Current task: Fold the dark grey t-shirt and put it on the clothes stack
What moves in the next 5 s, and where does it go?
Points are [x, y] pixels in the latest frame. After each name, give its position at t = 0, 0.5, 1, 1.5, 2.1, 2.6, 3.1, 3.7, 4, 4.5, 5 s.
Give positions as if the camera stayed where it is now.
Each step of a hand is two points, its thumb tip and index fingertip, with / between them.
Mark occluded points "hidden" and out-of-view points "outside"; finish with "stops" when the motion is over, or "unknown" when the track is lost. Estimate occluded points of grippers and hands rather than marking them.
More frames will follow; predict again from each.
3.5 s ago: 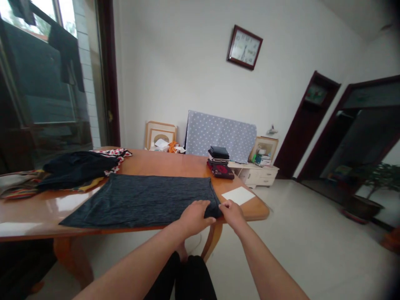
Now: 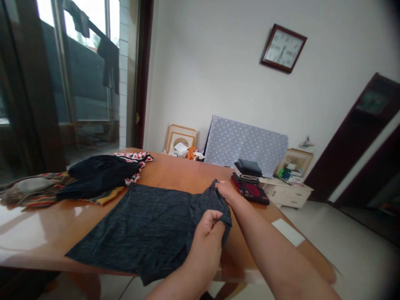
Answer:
dark grey t-shirt: [159, 229] [171, 231] [178, 223] [170, 230] [171, 227] [172, 226] [177, 228] [172, 228] stops
left hand: [226, 223]/[226, 222] [263, 247]/[262, 245] [232, 233]/[235, 233] [227, 243]/[227, 236] [229, 244]/[227, 237] [238, 247]/[237, 239] [241, 251]/[242, 244] [242, 251]/[243, 244] [245, 256]/[243, 243] [245, 252]/[245, 246] [247, 259]/[245, 247]
right hand: [215, 188]/[214, 189] [238, 202]/[238, 203] unknown

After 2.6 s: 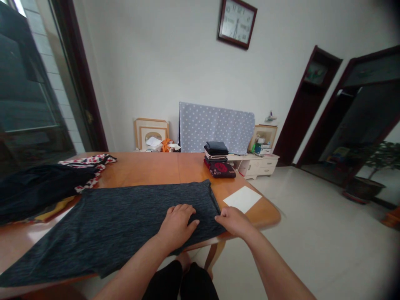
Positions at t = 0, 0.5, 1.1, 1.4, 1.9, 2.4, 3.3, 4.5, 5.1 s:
dark grey t-shirt: [128, 222] [133, 222] [135, 223] [136, 224] [131, 224] [131, 223] [131, 223] [127, 226] [115, 236]
left hand: [196, 221]/[197, 215] [200, 224]/[202, 217] [201, 224]/[203, 217] [204, 226]/[203, 216] [203, 223]/[204, 218] [205, 228]/[205, 219] [219, 228]/[214, 220] [193, 216]/[198, 209] [95, 234]/[100, 224]

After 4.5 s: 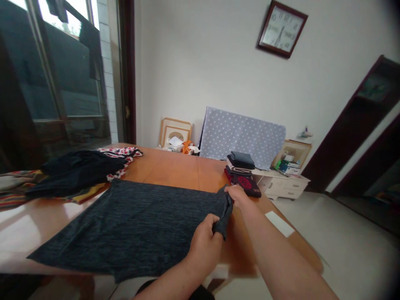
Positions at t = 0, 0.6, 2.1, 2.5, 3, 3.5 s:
dark grey t-shirt: [147, 227] [135, 236] [119, 240] [111, 238] [118, 233] [127, 230]
left hand: [217, 237]/[224, 231] [121, 234]/[127, 224] [45, 251]/[54, 240] [46, 249]/[53, 242] [50, 240]/[53, 234] [79, 241]/[83, 235]
right hand: [224, 190]/[224, 190] [164, 175]/[164, 172] [110, 193]/[111, 190] [136, 181]/[136, 183] [180, 199]/[180, 201] [175, 210]/[176, 211]

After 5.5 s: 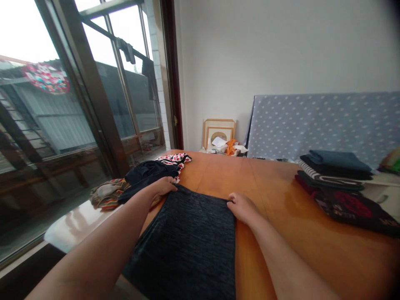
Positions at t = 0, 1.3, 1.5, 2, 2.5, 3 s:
dark grey t-shirt: [191, 246] [196, 249] [203, 244] [259, 282] [249, 201] [254, 197]
right hand: [230, 204]/[230, 203] [275, 177]/[276, 179] [316, 173]/[316, 175] unknown

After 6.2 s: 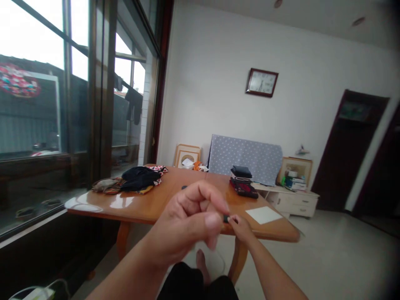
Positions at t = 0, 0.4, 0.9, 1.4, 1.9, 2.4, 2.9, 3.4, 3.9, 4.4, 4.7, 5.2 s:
dark grey t-shirt: [225, 218] [204, 201] stops
left hand: [212, 215]/[215, 211] [190, 206]/[189, 204] [184, 218]/[182, 208] [184, 218]/[182, 209] [185, 218]/[182, 209] [185, 211]/[183, 205] [186, 216]/[182, 208] [174, 199]/[172, 204] [179, 199]/[177, 206] [185, 193]/[183, 194] unknown
right hand: [230, 218]/[232, 224] [229, 217]/[230, 222] [227, 220]/[225, 216] [229, 221]/[228, 215] [230, 223]/[227, 218] [228, 222]/[226, 218] [229, 222]/[227, 219] [233, 214]/[231, 214] [223, 203]/[222, 208] [220, 204]/[220, 208] stops

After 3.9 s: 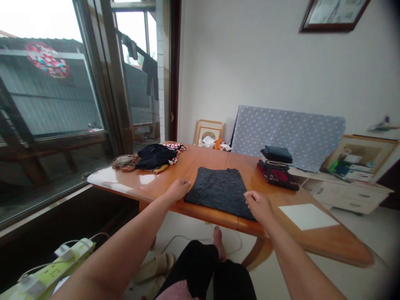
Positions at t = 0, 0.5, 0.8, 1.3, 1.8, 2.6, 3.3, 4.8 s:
left hand: [191, 184]/[188, 191] [199, 177]/[197, 176] unknown

